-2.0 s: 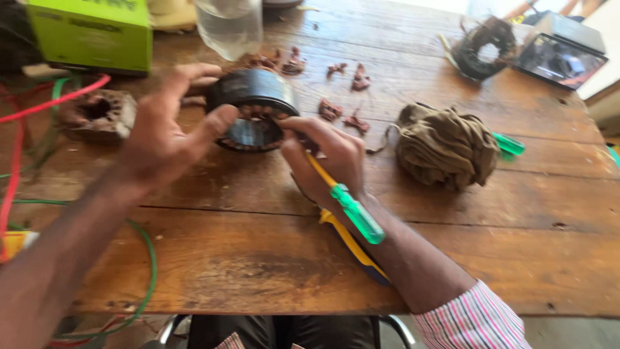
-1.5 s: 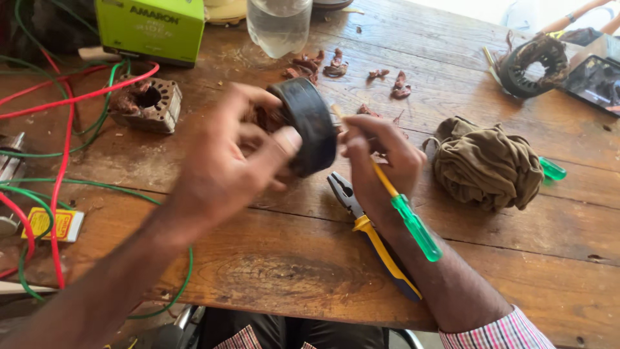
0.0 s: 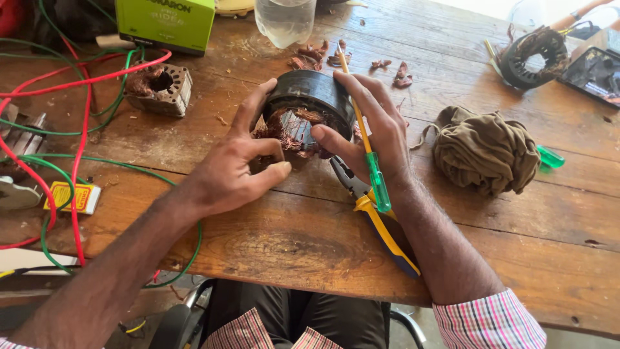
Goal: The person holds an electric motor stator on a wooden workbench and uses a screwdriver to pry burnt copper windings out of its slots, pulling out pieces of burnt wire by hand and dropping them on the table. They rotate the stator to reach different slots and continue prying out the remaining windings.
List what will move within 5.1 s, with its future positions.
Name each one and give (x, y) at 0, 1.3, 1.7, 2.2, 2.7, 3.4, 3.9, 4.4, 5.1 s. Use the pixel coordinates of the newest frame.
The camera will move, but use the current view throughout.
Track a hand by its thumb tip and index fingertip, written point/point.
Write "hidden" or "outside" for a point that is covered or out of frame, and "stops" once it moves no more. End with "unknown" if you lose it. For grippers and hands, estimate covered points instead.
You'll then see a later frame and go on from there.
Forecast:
black motor stator with burnt copper windings: (306, 112) (305, 110) (306, 110) (305, 110) (306, 109) (313, 114) (320, 110) (317, 112) (307, 110)
screwdriver with green handle and yellow shaft: (369, 150) (358, 152) (359, 150) (357, 152) (358, 152) (377, 146) (386, 145) (383, 147) (386, 164)
left hand: (286, 170)/(282, 168) (304, 146)/(275, 133) (292, 135)/(284, 116) (296, 145)/(275, 137) (306, 148)/(287, 134) (305, 197)/(299, 184) (329, 181)/(316, 134) (301, 175)/(305, 173) (320, 170)/(306, 132)
right hand: (311, 131)/(341, 69) (303, 139)/(339, 76) (304, 136)/(339, 77) (305, 137)/(340, 75) (305, 137)/(340, 76) (332, 134)/(351, 75) (338, 129)/(356, 77) (337, 138)/(351, 78) (338, 135)/(345, 93)

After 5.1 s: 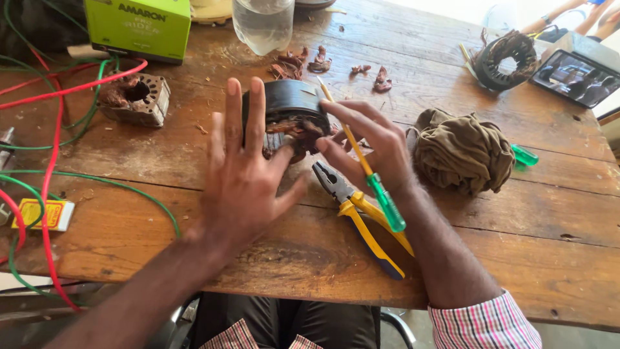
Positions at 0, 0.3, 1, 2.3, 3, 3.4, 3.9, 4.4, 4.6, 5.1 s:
black motor stator with burnt copper windings: (287, 118) (280, 119) (272, 123) (281, 121) (274, 127) (285, 127) (287, 126) (291, 124) stops
screwdriver with green handle and yellow shaft: (367, 170) (359, 175) (344, 185) (346, 177) (356, 251) (347, 237) (341, 242) (331, 239) (329, 236) (330, 227)
left hand: (303, 177)/(287, 140) (283, 169)/(268, 151) (271, 158)/(257, 133) (274, 175)/(266, 151) (283, 181)/(281, 143) (286, 182)/(283, 149) (288, 176)/(281, 148) (288, 174)/(283, 145) (289, 172)/(280, 142) (290, 177)/(282, 143)
right hand: (319, 142)/(324, 100) (315, 147)/(327, 110) (300, 168)/(318, 117) (319, 156)/(325, 110) (309, 202)/(307, 193) (309, 200)/(300, 181) (311, 204)/(291, 181) (314, 206)/(294, 174) (311, 199)/(289, 173) (313, 193)/(289, 166)

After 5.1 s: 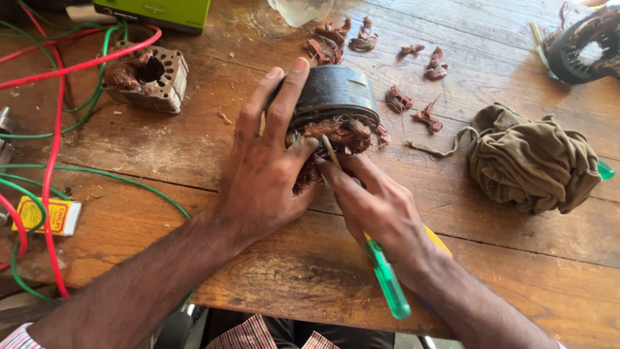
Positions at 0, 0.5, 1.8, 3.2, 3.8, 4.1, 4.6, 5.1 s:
screwdriver with green handle and yellow shaft: (367, 237) (364, 226) (365, 211) (362, 220) (360, 224) (357, 209) (365, 218) (346, 212)
right hand: (348, 194)/(324, 163) (340, 183)/(320, 155) (344, 186)/(346, 167) (341, 186)/(346, 175) (340, 195)/(346, 184) (343, 179)/(350, 163) (341, 188)/(347, 179) (331, 177)/(337, 163)

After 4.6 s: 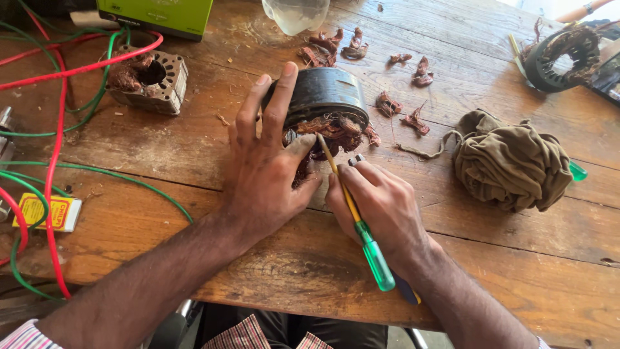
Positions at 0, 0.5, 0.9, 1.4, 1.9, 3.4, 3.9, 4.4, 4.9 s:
black motor stator with burnt copper windings: (321, 113) (318, 110) (314, 109) (314, 107) (304, 106) (297, 90) (294, 90) (293, 88) (299, 92)
screwdriver with green handle and yellow shaft: (356, 217) (338, 211) (347, 214) (339, 204) (408, 233) (369, 213) (341, 213) (315, 222) (351, 228)
left hand: (323, 169)/(311, 136) (321, 165)/(308, 130) (318, 163)/(303, 130) (313, 154)/(312, 127) (302, 155)/(295, 125) (279, 93)/(274, 38) (310, 94)/(277, 58) (324, 103)/(263, 74) (324, 108)/(273, 80)
right hand: (333, 188)/(339, 180) (323, 178)/(329, 164) (326, 186)/(331, 171) (323, 174)/(329, 161) (377, 182)/(371, 181) (330, 184)/(330, 166) (311, 199)/(300, 164) (307, 212)/(302, 172) (334, 200)/(322, 174)

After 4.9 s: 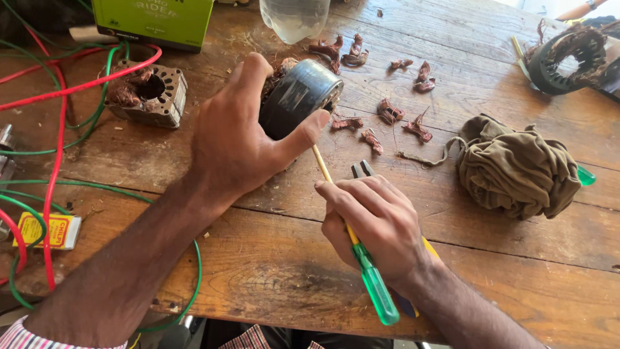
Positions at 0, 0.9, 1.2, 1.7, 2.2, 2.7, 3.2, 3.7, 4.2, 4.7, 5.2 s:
black motor stator with burnt copper windings: (298, 102) (304, 103) (305, 109) (306, 108) (306, 107) (310, 105) (310, 108) stops
screwdriver with green handle and yellow shaft: (354, 238) (353, 232) (398, 195) (412, 184) (403, 181) (417, 197) (415, 200) (393, 214) (379, 215) (375, 216) (368, 220)
left hand: (324, 118)/(272, 90) (330, 117)/(285, 86) (312, 120)/(288, 72) (314, 117)/(288, 70) (316, 116)/(289, 71) (314, 159)/(343, 92) (302, 130)/(333, 84) (299, 153)/(301, 128) (279, 143)/(270, 126) (287, 136)/(278, 122) (301, 125)/(290, 117)
right hand: (336, 209)/(322, 184) (335, 203)/(324, 179) (367, 173)/(350, 155) (381, 164)/(353, 152) (371, 162)/(342, 150) (385, 166)/(367, 143) (383, 168)/(365, 145) (360, 180)/(351, 163) (354, 184)/(349, 165) (348, 188)/(343, 168) (343, 188)/(338, 169)

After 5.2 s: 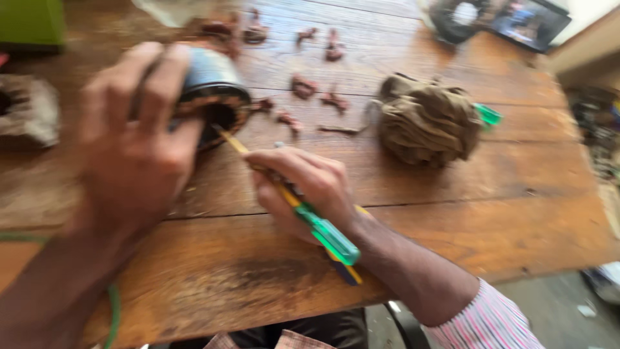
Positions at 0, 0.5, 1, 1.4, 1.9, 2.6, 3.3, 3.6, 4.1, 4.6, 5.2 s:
black motor stator with burnt copper windings: (201, 95) (202, 96) (209, 98) (210, 98) (210, 97) (209, 96) (207, 95) (209, 95) (207, 91) (225, 112) (179, 68)
screwdriver with green handle and yellow shaft: (294, 202) (289, 207) (292, 219) (289, 221) (302, 213) (290, 219) (279, 228) (275, 234) (255, 233) (268, 212) (301, 212)
left hand: (203, 116)/(187, 109) (196, 144)/(193, 121) (200, 161)/(206, 120) (203, 162)/(210, 122) (200, 159)/(208, 122) (201, 158)/(211, 121) (198, 157)/(211, 118) (200, 156)/(212, 118) (197, 152)/(205, 113) (215, 151)/(215, 147) (187, 112)/(202, 82)
right hand: (261, 175)/(250, 156) (255, 191)/(239, 169) (257, 199)/(238, 184) (257, 205)/(232, 187) (266, 193)/(246, 180) (259, 200)/(235, 189) (247, 210)/(227, 189) (250, 214)/(225, 190) (242, 207)/(211, 178) (244, 195)/(232, 175) (263, 174)/(255, 165)

